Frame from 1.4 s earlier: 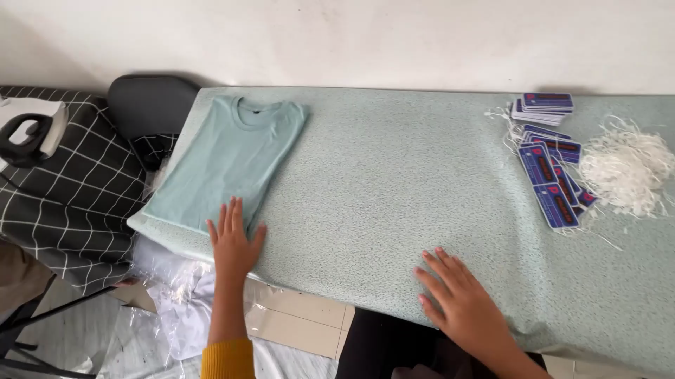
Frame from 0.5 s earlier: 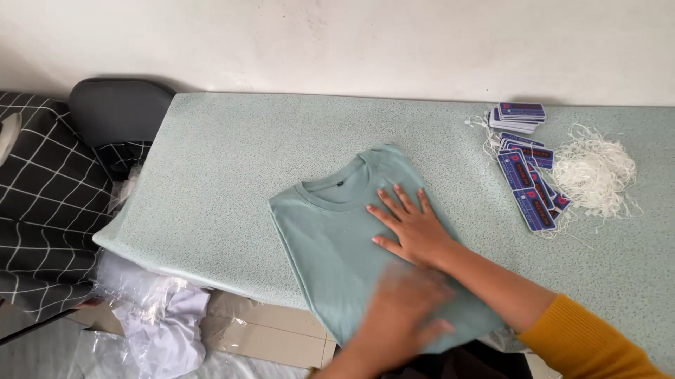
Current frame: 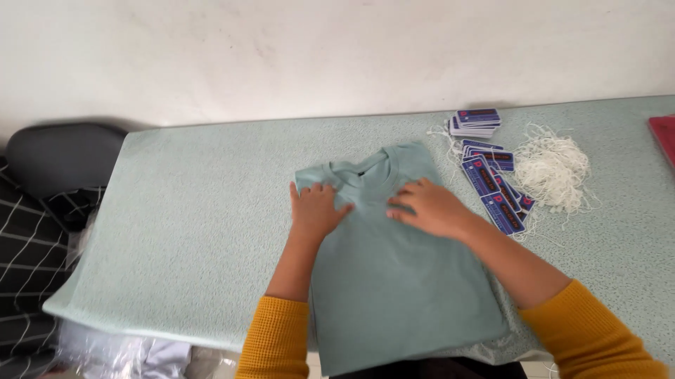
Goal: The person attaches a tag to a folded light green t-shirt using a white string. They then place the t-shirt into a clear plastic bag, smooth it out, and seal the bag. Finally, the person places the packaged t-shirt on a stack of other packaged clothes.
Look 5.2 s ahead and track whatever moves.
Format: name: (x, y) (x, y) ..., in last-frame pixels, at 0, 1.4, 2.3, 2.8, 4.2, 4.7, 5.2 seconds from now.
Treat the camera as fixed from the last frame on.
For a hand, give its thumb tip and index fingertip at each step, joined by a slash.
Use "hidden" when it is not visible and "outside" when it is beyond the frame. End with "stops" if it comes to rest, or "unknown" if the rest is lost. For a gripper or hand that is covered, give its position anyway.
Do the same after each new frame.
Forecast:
folded light green t-shirt: (395, 263) (387, 246) stops
blue tag with white back: (480, 176) (480, 176) (479, 144) (437, 176) (428, 191) (472, 148) (472, 148)
blue tag with white back: hidden hidden (481, 144) (441, 177) (498, 162) stops
left hand: (354, 207)/(330, 195) (421, 168)/(416, 142) (420, 205)/(424, 194) (402, 191)/(406, 181) (419, 206)/(417, 185) (403, 187)/(404, 184) (403, 189)/(404, 188)
right hand: (391, 214)/(392, 205) (421, 157)/(420, 140) (485, 147)/(481, 154) (444, 181)/(437, 177) (430, 178)/(424, 175) (493, 140)/(491, 127) (481, 205)/(485, 191)

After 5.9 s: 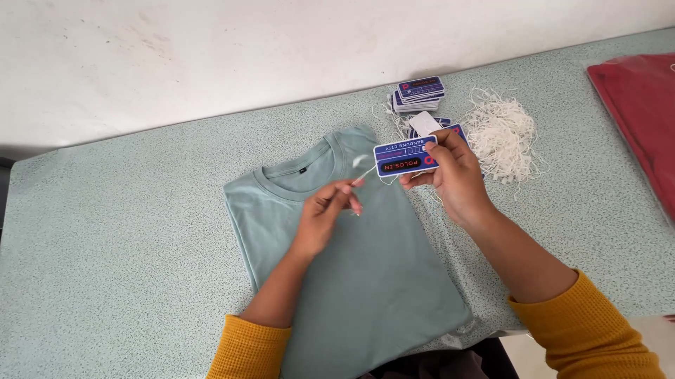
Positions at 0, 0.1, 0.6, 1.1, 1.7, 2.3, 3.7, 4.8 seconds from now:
blue tag with white string: (406, 157) (396, 158) (359, 225) (353, 223) (342, 200) stops
left hand: (348, 189)/(360, 183) (330, 183)/(344, 174) (292, 194)/(286, 186) (274, 204)/(264, 205) (263, 178)/(262, 171) (296, 161)/(293, 160) (295, 171)/(293, 172) (303, 169)/(297, 172)
right hand: (430, 144)/(427, 146) (418, 154)/(418, 147) (377, 218)/(386, 214) (338, 211)/(339, 205) (324, 163)/(326, 160) (313, 183)/(317, 178) (324, 163)/(320, 154) (322, 164)/(319, 157)

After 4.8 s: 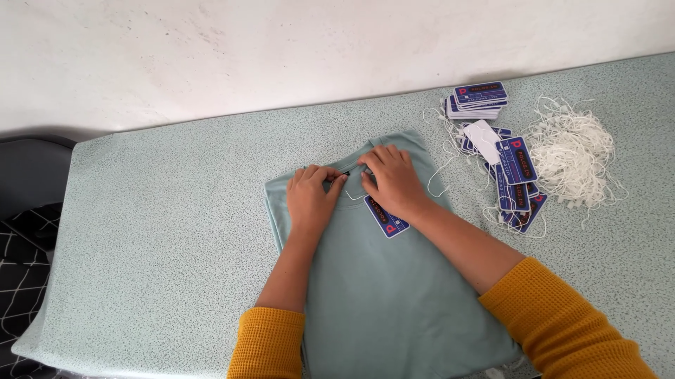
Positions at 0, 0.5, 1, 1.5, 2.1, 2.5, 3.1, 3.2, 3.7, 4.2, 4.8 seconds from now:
left hand: (344, 177)/(337, 179) (340, 176)/(335, 178) (339, 180)/(335, 178) (342, 175)/(337, 177) (342, 177)/(335, 176) (344, 177)/(335, 177) (347, 172)/(348, 170) stops
right hand: (365, 173)/(362, 166) (355, 173)/(353, 168) (354, 174)/(355, 170) (355, 174)/(355, 170) (349, 174)/(353, 170) (348, 175)/(353, 171) (355, 169)/(357, 168) (362, 162)/(361, 160) (354, 171)/(355, 164) (355, 166)/(355, 158) (352, 172)/(346, 159)

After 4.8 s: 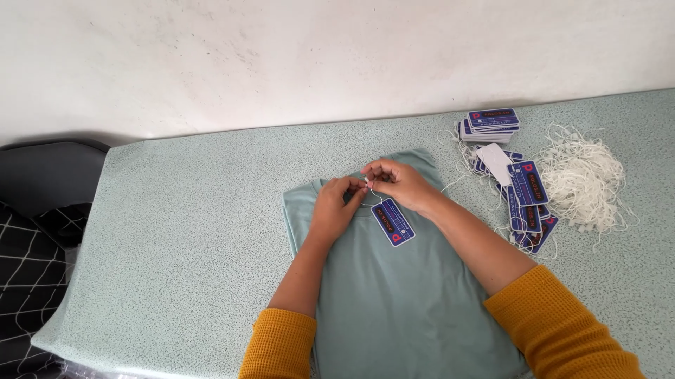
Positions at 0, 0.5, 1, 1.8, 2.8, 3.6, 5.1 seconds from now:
blue tag with white string: (392, 222) (391, 222) (392, 222) (390, 223) (393, 224) (393, 225) (382, 235)
left hand: (367, 191)/(364, 188) (366, 191)/(365, 188) (366, 190)/(364, 189) (367, 191)/(363, 190) (369, 191)/(363, 192) (429, 286)/(417, 243) (358, 195)/(357, 180)
right hand: (368, 186)/(363, 173) (367, 183)/(363, 176) (365, 185)/(362, 178) (365, 187)/(363, 180) (369, 189)/(367, 184) (375, 175)/(368, 170) (376, 191)/(376, 179)

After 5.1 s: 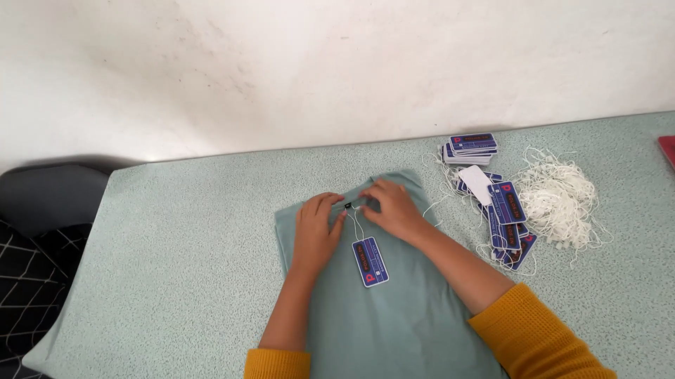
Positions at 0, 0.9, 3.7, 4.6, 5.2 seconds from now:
clear plastic bag: hidden hidden (41, 356) (297, 331) (315, 345)
left hand: (344, 213)/(342, 199) (362, 340)/(332, 303) outside outside outside
right hand: (362, 210)/(362, 198) (442, 352)/(437, 321) unknown

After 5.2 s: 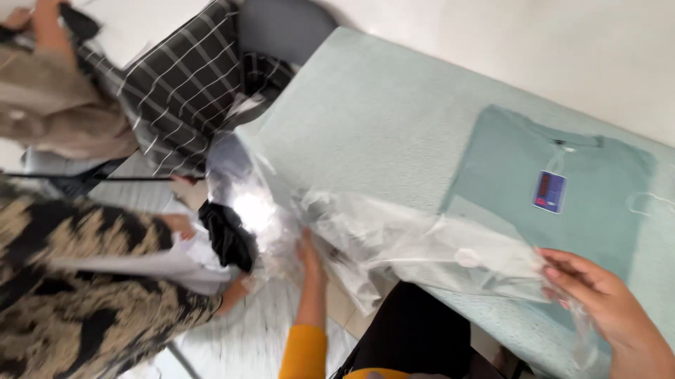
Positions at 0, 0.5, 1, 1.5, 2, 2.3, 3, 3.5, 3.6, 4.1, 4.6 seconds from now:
clear plastic bag: (443, 251) (453, 250) (438, 289) (439, 296) (427, 296) (460, 281) (519, 225) (517, 225) (517, 225) (549, 218) (596, 203)
clear plastic bag: hidden hidden hidden hidden (284, 255) (273, 256) (249, 259) (230, 177) (263, 128) (355, 92) (357, 105)
left hand: (303, 232)/(300, 233) (327, 253)/(342, 253) (264, 260)/(234, 255) (281, 237)/(303, 225) (267, 245)/(266, 270) (234, 252)/(250, 272) (245, 291)/(233, 296) (292, 166)/(291, 171) (333, 134)/(329, 134) (414, 103)/(392, 99) (392, 119)/(364, 101)
right hand: (549, 274)/(537, 253) (545, 279)/(535, 254) (532, 303)/(518, 283) (529, 307)/(514, 288) (519, 301)/(506, 287) (561, 294)/(557, 278) (607, 288)/(579, 275) (607, 296)/(583, 282) (606, 298)/(585, 284) (633, 304)/(615, 293) (669, 303)/(645, 298)

